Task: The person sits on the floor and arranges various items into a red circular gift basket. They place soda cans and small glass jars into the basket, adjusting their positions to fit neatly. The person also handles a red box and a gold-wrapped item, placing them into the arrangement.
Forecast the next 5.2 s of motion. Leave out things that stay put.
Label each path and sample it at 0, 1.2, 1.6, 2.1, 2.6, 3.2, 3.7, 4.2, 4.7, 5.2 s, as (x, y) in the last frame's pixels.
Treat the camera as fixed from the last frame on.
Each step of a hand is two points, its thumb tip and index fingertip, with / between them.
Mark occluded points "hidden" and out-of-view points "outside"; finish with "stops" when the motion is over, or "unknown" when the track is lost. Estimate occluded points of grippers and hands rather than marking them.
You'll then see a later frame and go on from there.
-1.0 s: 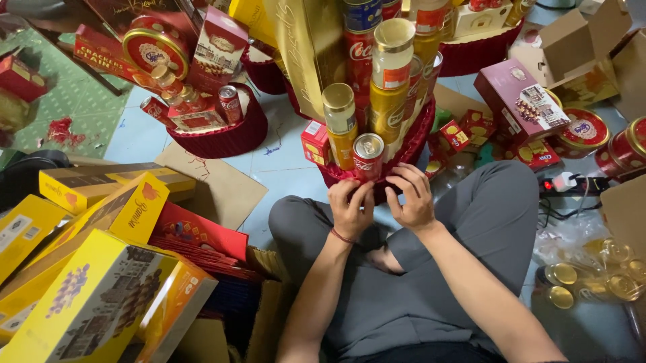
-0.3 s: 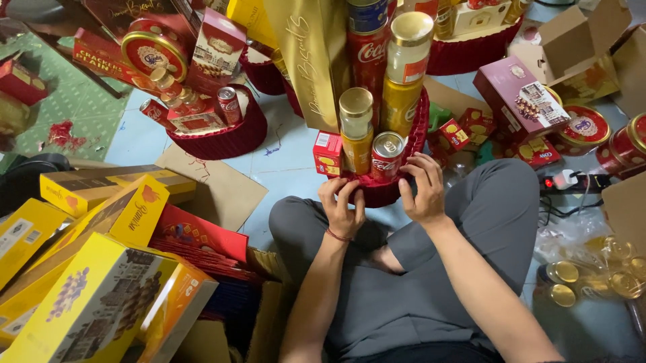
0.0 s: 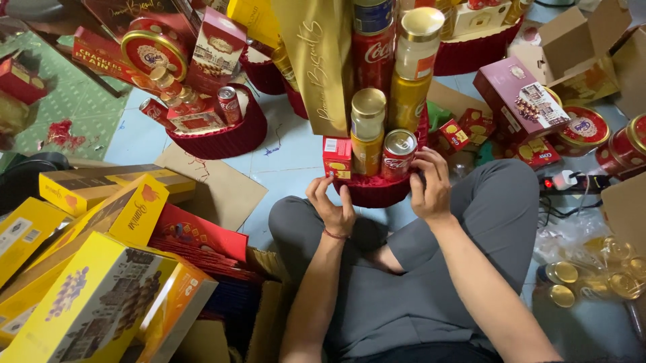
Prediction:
red gift basket with gold biscuit box, cans and jars: (369, 106) (378, 102) (380, 102) (381, 101) (382, 101) (385, 101) (384, 99) (381, 98) (378, 100) (375, 103)
left hand: (345, 185)/(333, 176) (367, 186)/(364, 180) (360, 181)/(353, 164) (370, 186)/(365, 167) (367, 185)/(360, 167) (364, 184)/(358, 164) (366, 188)/(364, 171) (359, 186)/(349, 173) (364, 185)/(348, 169) (368, 188)/(363, 172)
right hand: (412, 171)/(410, 163) (395, 188)/(399, 188) (423, 175)/(422, 175) (397, 196)/(397, 196) (396, 183)/(392, 165) (409, 174)/(409, 155) (396, 179)/(393, 168) (390, 183)/(390, 169) (401, 175)/(408, 163) (386, 194)/(387, 187)

